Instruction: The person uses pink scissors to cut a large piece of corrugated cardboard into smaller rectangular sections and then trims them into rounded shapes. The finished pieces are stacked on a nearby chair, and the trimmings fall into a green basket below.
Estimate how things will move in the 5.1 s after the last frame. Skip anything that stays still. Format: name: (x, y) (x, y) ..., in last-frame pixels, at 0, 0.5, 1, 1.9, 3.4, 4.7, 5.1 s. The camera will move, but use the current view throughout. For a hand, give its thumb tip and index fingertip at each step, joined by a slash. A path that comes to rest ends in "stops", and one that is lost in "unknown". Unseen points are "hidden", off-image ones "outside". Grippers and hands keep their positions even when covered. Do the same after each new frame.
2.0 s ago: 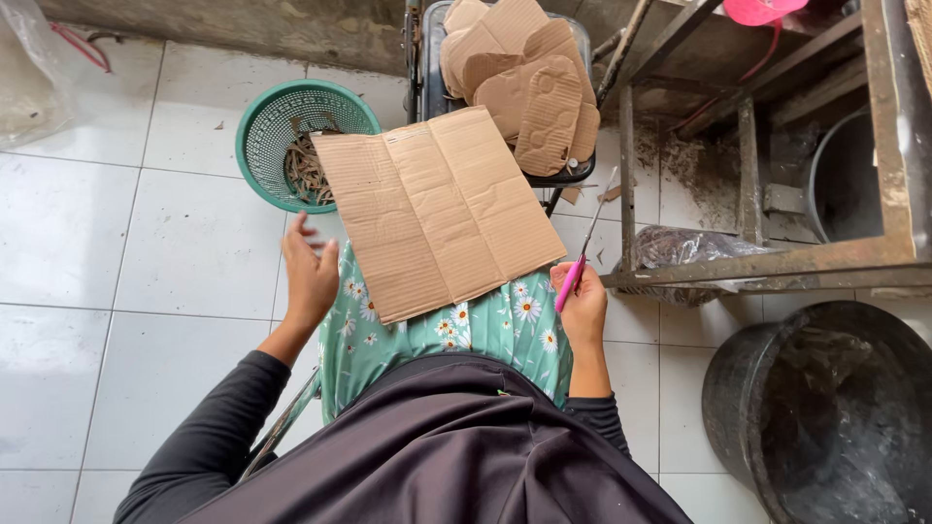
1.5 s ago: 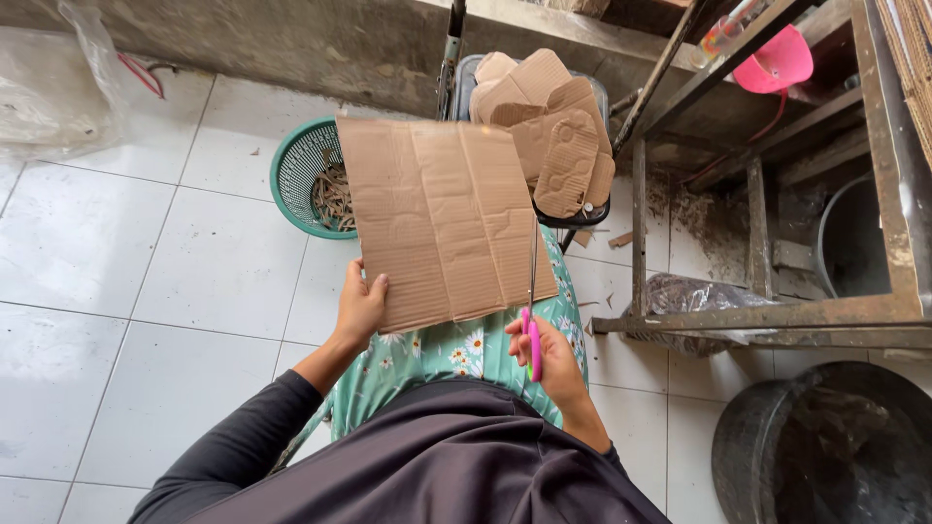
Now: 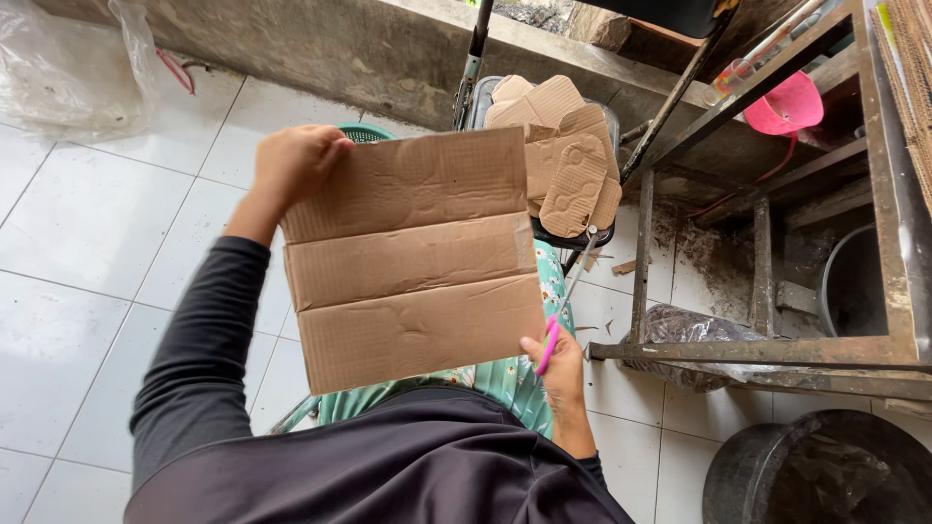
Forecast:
pink-handled scissors: (558, 320) (550, 348) (565, 389) (540, 391) (550, 376) (538, 364) (534, 360)
creased brown cardboard sheet: (412, 258) (415, 286) (415, 276) (392, 196) (434, 174) (416, 176) (408, 172)
left hand: (347, 142)/(342, 145) (487, 306)/(471, 260) (487, 291)/(473, 250) (280, 225)/(284, 228) (294, 186)/(297, 198) (272, 180)/(277, 192) (258, 177)/(265, 190)
right hand: (522, 337)/(533, 333) (526, 355)/(530, 345) (577, 401)/(540, 405) (534, 414)/(527, 420) (540, 409)/(528, 392) (527, 393)/(521, 385) (526, 386)/(521, 388)

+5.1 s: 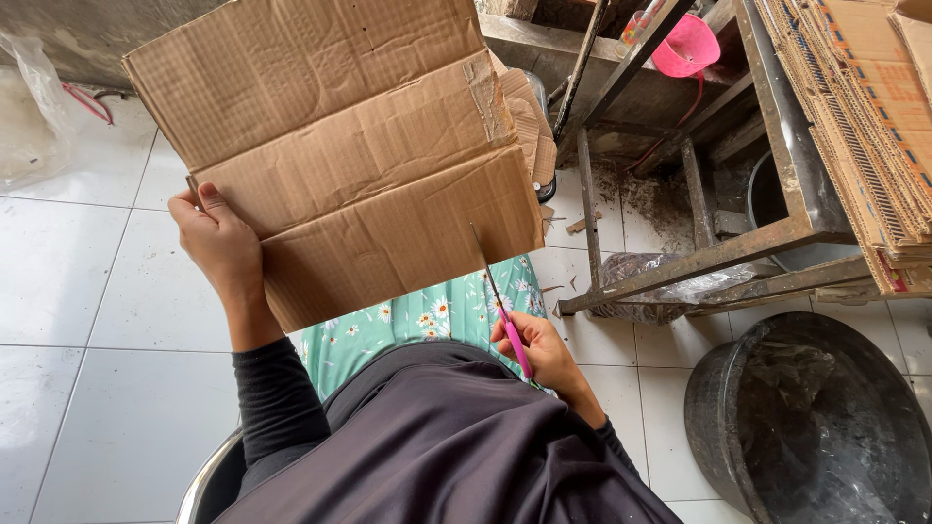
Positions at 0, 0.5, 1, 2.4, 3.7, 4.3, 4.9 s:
pink-handled scissors: (502, 313) (505, 305) (498, 296) (495, 281) (528, 323) (497, 313) (482, 320)
creased brown cardboard sheet: (349, 157) (378, 164) (357, 153) (358, 163) hidden (352, 210) (353, 223)
left hand: (201, 183)/(211, 197) (229, 179)/(231, 192) (206, 180)/(209, 192) (187, 177)/(181, 177) unknown
right hand: (500, 338)/(496, 342) (495, 335)/(485, 319) (490, 331)/(485, 322) (485, 307)/(483, 302) (527, 358)/(513, 338) (492, 355)/(489, 314) (478, 352)/(479, 339)

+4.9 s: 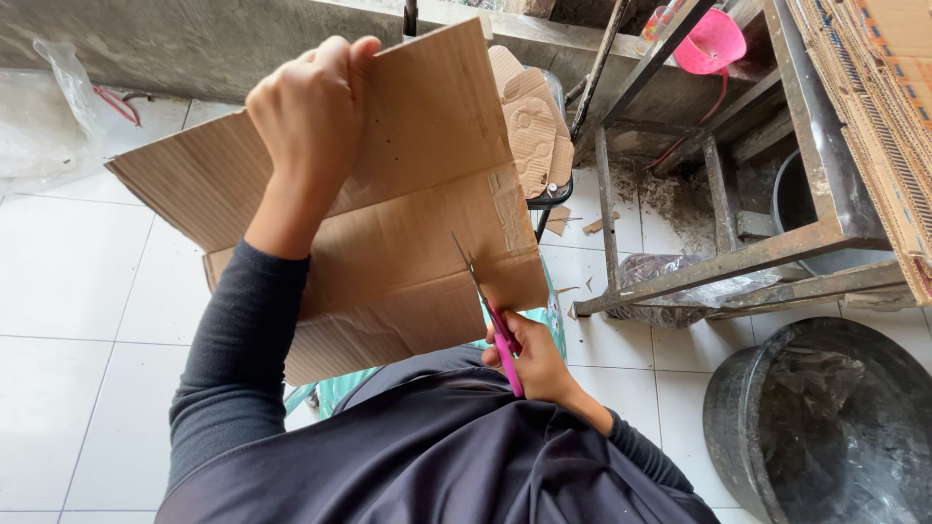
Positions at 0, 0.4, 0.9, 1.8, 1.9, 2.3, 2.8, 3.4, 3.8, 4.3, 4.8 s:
pink-handled scissors: (494, 317) (492, 321) (511, 321) (505, 282) (505, 280) (502, 284) (497, 272) (495, 277) (505, 255) (505, 241) (491, 218)
creased brown cardboard sheet: (364, 218) (355, 219) (377, 203) (377, 216) (376, 217) (365, 224) (364, 233) (378, 249) (389, 255) (390, 260) (394, 269)
left hand: (367, 34)/(336, 87) (357, 25)/(321, 85) outside/(337, 31) (375, 7)/(344, 57) (377, 13)/(347, 61) (398, 39)/(362, 89) (415, 58)/(381, 98) (433, 104)/(401, 131) (417, 125)/(390, 151) (432, 136)/(401, 158) (436, 144)/(414, 164)
right hand: (489, 349)/(490, 336) (489, 358)/(489, 341) (503, 358)/(498, 316) (491, 320)/(514, 322) (491, 316)/(512, 317) (482, 298)/(496, 303) (480, 288)/(498, 289) (475, 285)/(474, 281) (492, 271)/(498, 287) (496, 246)/(494, 261) (488, 218)/(481, 232)

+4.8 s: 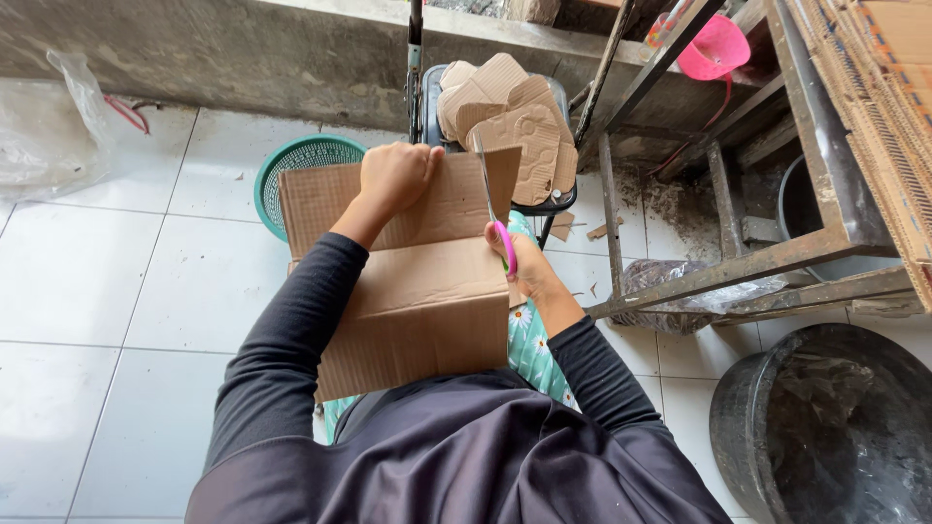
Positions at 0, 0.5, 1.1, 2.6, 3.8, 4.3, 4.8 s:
pink-handled scissors: (497, 223) (503, 212) (475, 272) (426, 306) (435, 302) (440, 321) (451, 296)
creased brown cardboard sheet: (400, 274) (398, 270) (340, 116) (344, 82) (397, 197) (353, 130) (415, 136)
left hand: (442, 151)/(420, 171) (418, 139)/(398, 156) (149, 104)/(186, 118) (347, 189)/(344, 181) (286, 182)/(303, 201) (258, 190)/(275, 195) (420, 214)/(416, 211)
right hand: (494, 223)/(486, 237) (497, 215)/(490, 235) (479, 262)/(446, 289) (420, 335)/(409, 317) (427, 323)/(425, 330) (431, 342)/(429, 347) (439, 312)/(436, 317)

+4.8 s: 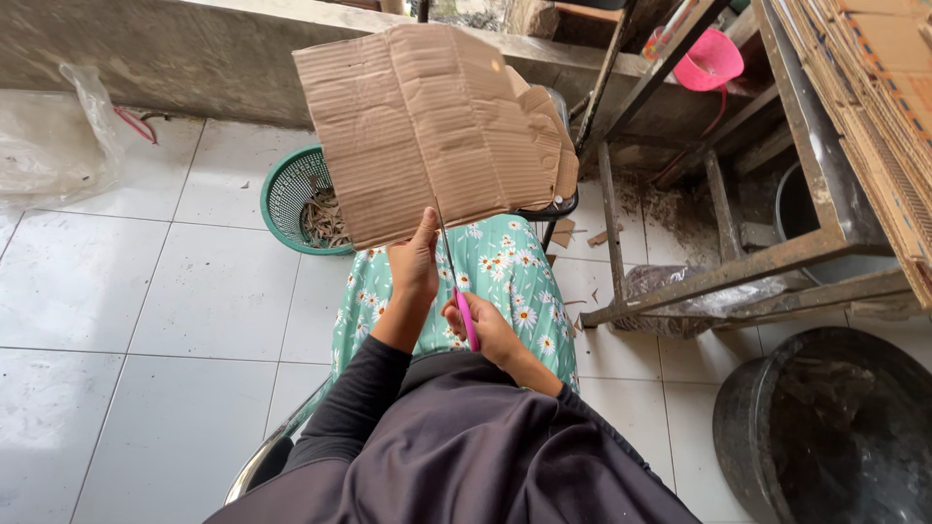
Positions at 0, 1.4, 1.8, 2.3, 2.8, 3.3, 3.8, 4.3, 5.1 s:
pink-handled scissors: (459, 294) (473, 281) (478, 267) (483, 243) (491, 225) (471, 251) (473, 289) (477, 253) (477, 227)
creased brown cardboard sheet: (422, 138) (438, 141) (462, 138) (491, 135) (500, 132) (484, 145) (429, 126) (494, 168) (480, 178)
left hand: (427, 214)/(424, 211) (450, 232)/(449, 232) (462, 233)/(462, 238) (469, 236)/(472, 247) (474, 249)/(476, 241) (377, 167)/(375, 162) (339, 123)/(332, 123) (382, 179)/(379, 187) (391, 188)/(381, 204)
right hand: (447, 309)/(444, 315) (465, 287)/(457, 302) (470, 270)/(465, 294) (478, 245)/(468, 270) (489, 231)/(483, 248) (463, 258)/(453, 274) (492, 298)/(458, 326) (474, 255)/(468, 276) (466, 223)/(474, 252)

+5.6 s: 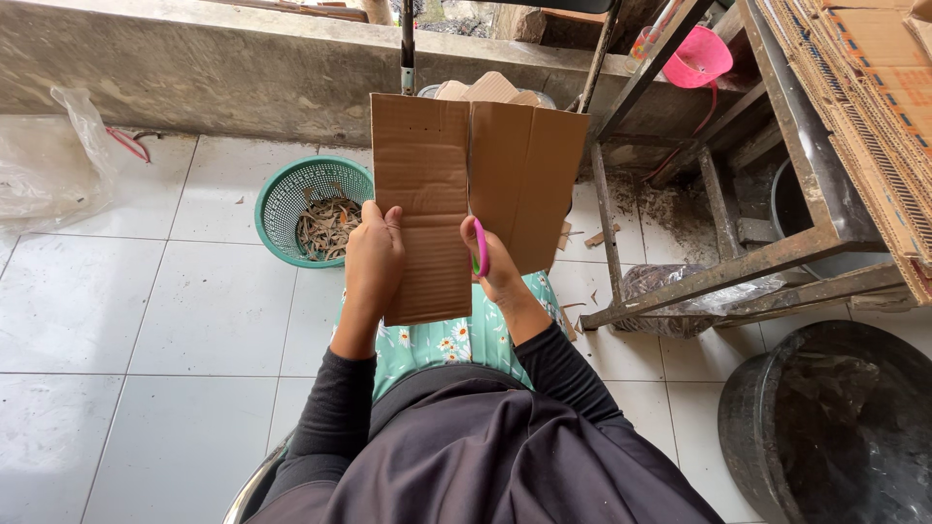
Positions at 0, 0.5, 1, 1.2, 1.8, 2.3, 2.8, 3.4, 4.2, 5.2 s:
pink-handled scissors: (476, 226) (481, 213) (458, 192) (442, 193) (382, 280) (357, 242) (319, 208) (318, 195) (334, 191) (330, 209)
creased brown cardboard sheet: (459, 201) (443, 216) (417, 227) (404, 230) (255, 219) (249, 204) (249, 190) (262, 201) (238, 184) (211, 208)
two-panel rectangular cardboard piece: hidden hidden (515, 203) (479, 229) stops
left hand: (395, 208)/(383, 223) (403, 215)/(391, 229) (389, 220)/(378, 235) (377, 222)/(366, 238) (317, 223)/(289, 227) (305, 206)/(287, 208) (299, 196)/(293, 197) (303, 204)/(294, 204) (301, 204)/(276, 199) (264, 191)/(267, 197)
right hand: (471, 220)/(472, 246) (478, 197)/(457, 222) (453, 189)/(453, 220) (440, 189)/(448, 223) (372, 293)/(372, 293) (347, 243)/(357, 270) (310, 198)/(318, 236) (302, 185)/(315, 226) (320, 200)/(333, 215) (317, 218)/(322, 226)

